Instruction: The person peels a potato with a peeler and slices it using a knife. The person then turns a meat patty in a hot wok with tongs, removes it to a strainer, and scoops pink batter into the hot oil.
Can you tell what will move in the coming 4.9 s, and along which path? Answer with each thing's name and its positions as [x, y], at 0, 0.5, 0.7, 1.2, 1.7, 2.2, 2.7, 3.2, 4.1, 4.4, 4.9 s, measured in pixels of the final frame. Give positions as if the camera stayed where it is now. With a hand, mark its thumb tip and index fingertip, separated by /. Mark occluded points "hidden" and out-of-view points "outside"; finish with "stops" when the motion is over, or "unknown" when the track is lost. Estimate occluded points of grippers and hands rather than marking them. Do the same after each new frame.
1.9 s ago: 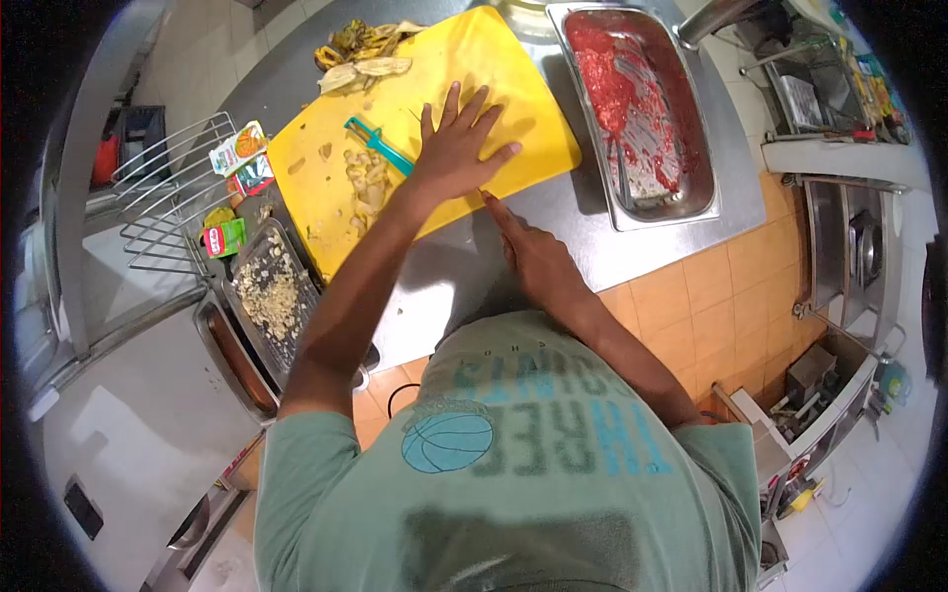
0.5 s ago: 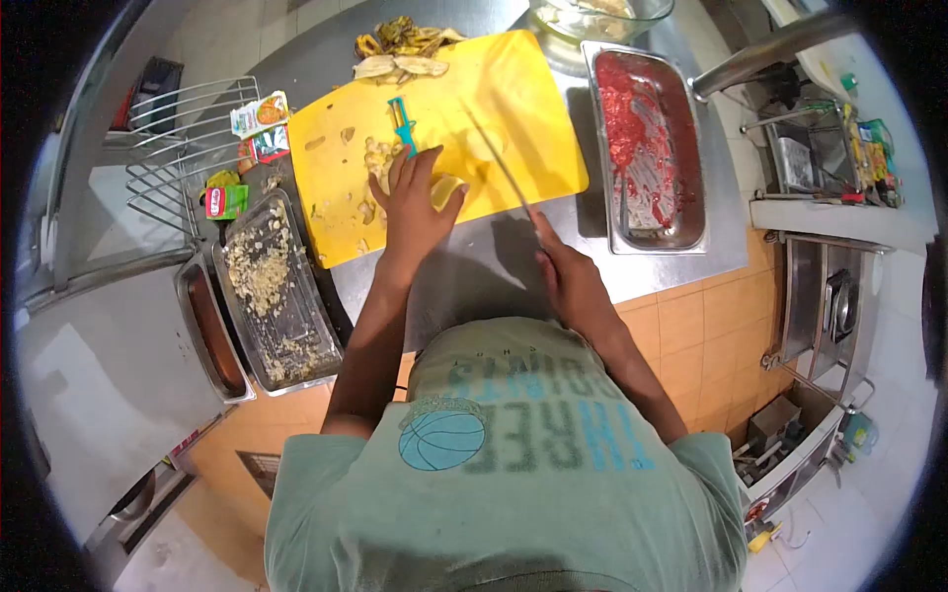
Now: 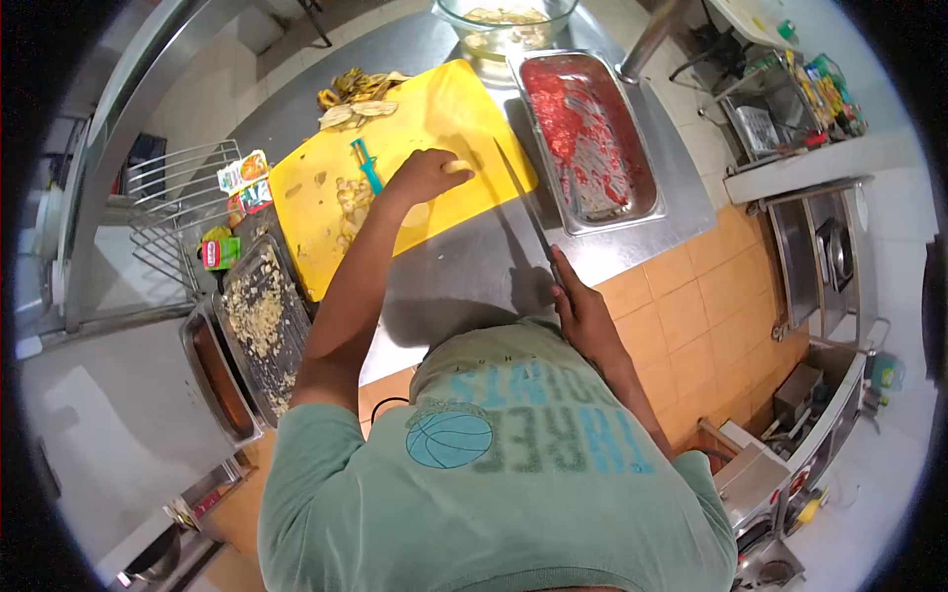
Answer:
long kitchen knife: [530, 215] [538, 215] [501, 201] [487, 201] [479, 190] [488, 203] [483, 200] [474, 184] [480, 190] [481, 189] [467, 195]
peeled potato half: [459, 167] [450, 173] [455, 174] [454, 175] [453, 173] [450, 171] [451, 171] [444, 163] [443, 158] [440, 167] [435, 168]
left hand: [469, 178]/[454, 175] [459, 177]/[453, 164] [461, 179]/[455, 167] [461, 179]/[457, 169] [461, 181]/[458, 169] [456, 178]/[453, 169] [452, 175]/[452, 171] [449, 170]/[445, 156] [448, 165]/[442, 152] [446, 172]/[439, 161] [442, 174]/[436, 165]
right hand: [554, 291]/[558, 244] [549, 282]/[553, 235] [534, 272]/[527, 227] [538, 276]/[515, 224] [528, 263]/[504, 214] [531, 278]/[515, 229] [524, 276]/[508, 223] [514, 257]/[496, 204] [522, 268]/[508, 218] [523, 264]/[509, 214] [517, 273]/[493, 218]

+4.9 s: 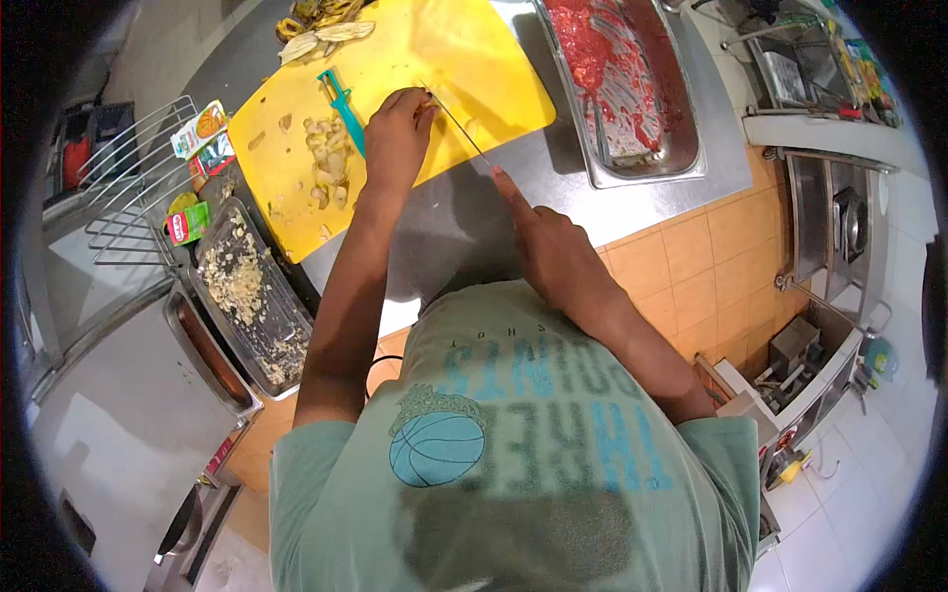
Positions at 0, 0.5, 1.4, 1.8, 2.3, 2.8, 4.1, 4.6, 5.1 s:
long kitchen knife: [468, 139] [458, 128] [460, 147] [453, 147] [452, 135] [461, 145] [467, 163] [443, 153] [443, 150]
right hand: [531, 237]/[503, 170] [505, 215]/[485, 156] [509, 245]/[492, 180] [498, 244]/[485, 183] [491, 228]/[478, 168] [503, 241]/[493, 186] [504, 257]/[498, 201] [484, 249]/[470, 189] [479, 243]/[465, 182]

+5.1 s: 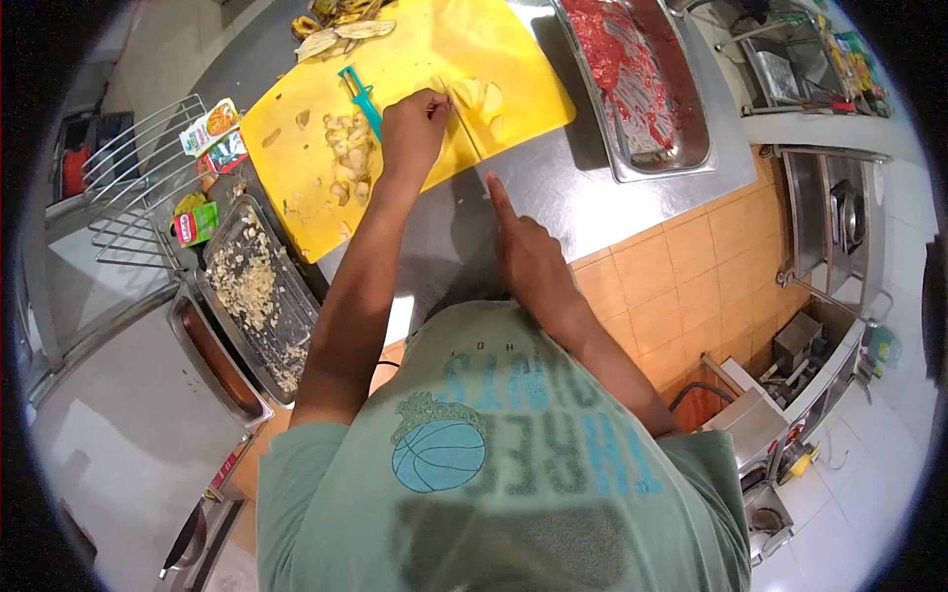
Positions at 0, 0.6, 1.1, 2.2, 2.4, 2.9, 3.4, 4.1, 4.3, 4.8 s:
long kitchen knife: [472, 144] [500, 141] [472, 146] [468, 133] [469, 134] [482, 149] [501, 145] [499, 129] [510, 140] [507, 159]
peeled potato half: [444, 104] [447, 106] [440, 105] [438, 104] [436, 105] [442, 103] [453, 97] [455, 106] [462, 119] [465, 117]
left hand: [444, 104]/[443, 101] [446, 103]/[441, 101] [442, 106]/[440, 102] [442, 104]/[436, 100] [443, 104]/[434, 101] [448, 105]/[438, 97] [457, 103]/[447, 90] [457, 117]/[435, 113] [450, 131]/[441, 113] [465, 121]/[460, 112]
right hand: [508, 236]/[496, 175] [529, 237]/[524, 180] [512, 237]/[501, 178] [503, 223]/[493, 166] [506, 225]/[497, 168] [520, 233]/[512, 181] [536, 235]/[531, 176] [537, 222]/[528, 161] [547, 236]/[541, 180] [536, 248]/[535, 187]

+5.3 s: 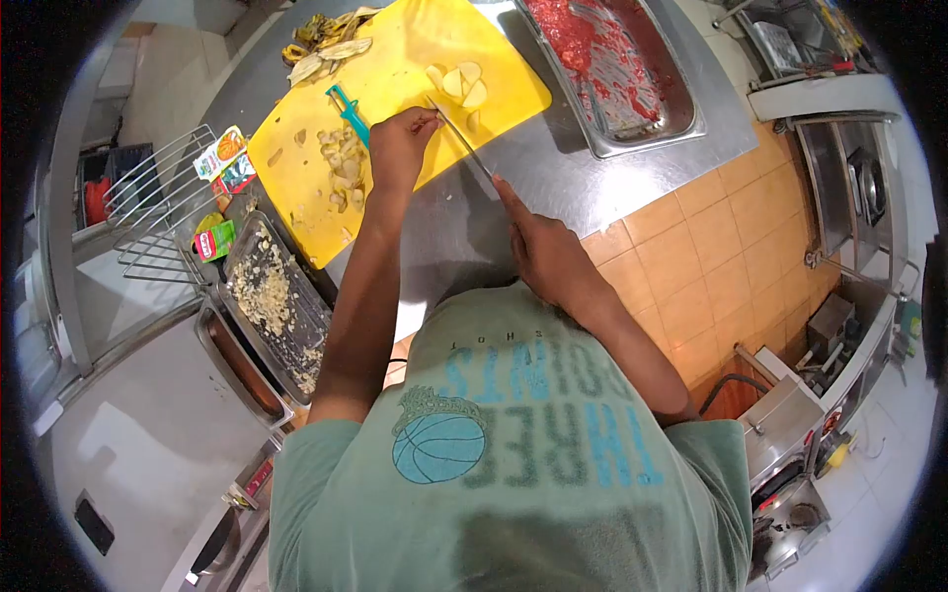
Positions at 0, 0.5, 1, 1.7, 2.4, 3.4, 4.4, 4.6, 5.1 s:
long kitchen knife: [471, 152] [473, 150] [469, 149] [467, 147] [487, 153] [567, 137] [624, 100] [606, 111] [611, 115]
peeled potato half: [436, 117] [428, 116] [419, 107] [414, 103] [429, 108] hidden hidden hidden hidden
left hand: [436, 122]/[433, 114] [438, 119]/[422, 104] [442, 119]/[415, 102] [430, 119]/[410, 99] [431, 114]/[418, 107] [440, 61]/[416, 38] [433, 2]/outside [451, 91]/[435, 71] outside
right hand: [514, 232]/[503, 177] [523, 232]/[506, 174] [517, 241]/[504, 178] [519, 233]/[504, 174] [549, 238]/[526, 175] [630, 240]/[617, 173] [686, 189]/[667, 130] [675, 192]/[652, 133] [678, 204]/[655, 147]

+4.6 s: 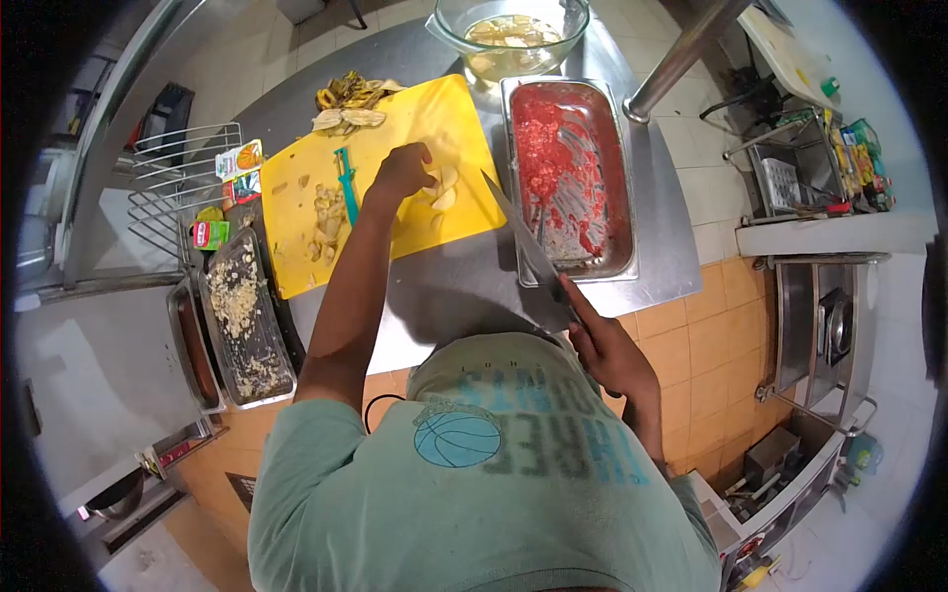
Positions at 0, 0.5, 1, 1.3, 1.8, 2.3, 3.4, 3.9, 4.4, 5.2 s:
long kitchen knife: [533, 249] [539, 252] [523, 255] [528, 257] [555, 247] [568, 238] [565, 234] [552, 236] [563, 246] [561, 242]
left hand: [432, 187]/[426, 164] [453, 67]/[446, 54] [458, 190]/[454, 157] [455, 111]/[452, 94] [450, 197]/[449, 162] [447, 201]/[449, 184] [485, 8]/outside [416, 202]/[429, 190] [458, 88]/[448, 74] [456, 56]/[437, 27]
right hand: [573, 330]/[567, 276] [576, 340]/[571, 287] [565, 334]/[560, 282] [567, 336]/[560, 283] [589, 335]/[588, 283] [594, 320]/[596, 266] [592, 317]/[594, 262] [588, 314]/[586, 259] [595, 325]/[593, 272] [590, 332]/[592, 279]

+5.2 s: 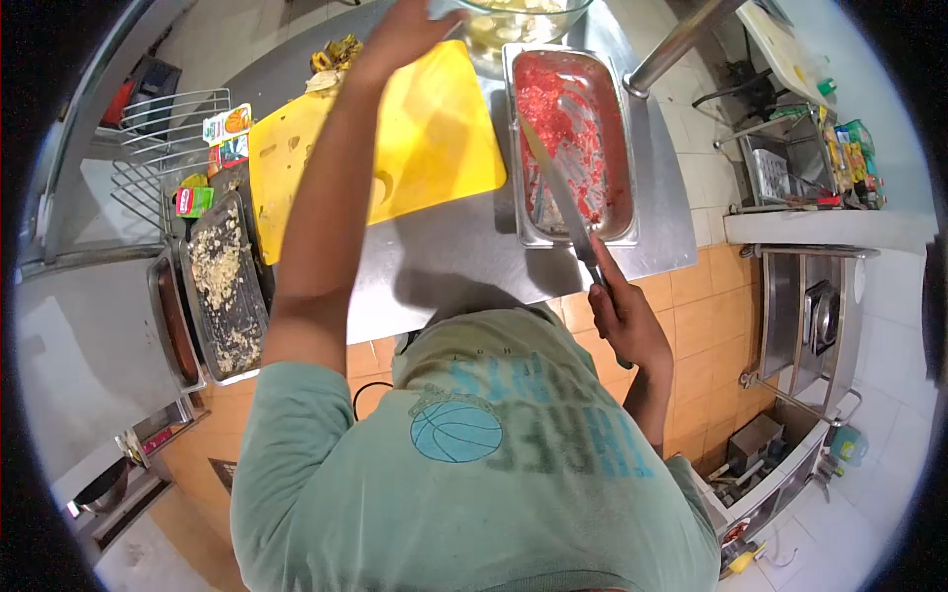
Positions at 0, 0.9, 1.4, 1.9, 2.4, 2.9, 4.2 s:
long kitchen knife: [564, 200] [478, 219] [454, 189] [436, 194] [431, 192] [436, 188] [421, 192]
peeled potato half: [375, 191] [402, 159] [412, 156] [413, 151] [412, 147] [413, 150] [398, 152]
left hand: [466, 14]/outside [412, 174]/[418, 143] [425, 166]/[426, 146] [421, 159]/[423, 148] [421, 158]/[423, 147] [421, 158]/[421, 149] [413, 155]/[418, 152]
right hand: [593, 293]/[596, 239] [492, 296]/[499, 244] [472, 269]/[474, 218] [453, 287]/[454, 224] [438, 285]/[448, 223] [439, 261]/[449, 210] [420, 284]/[434, 222]

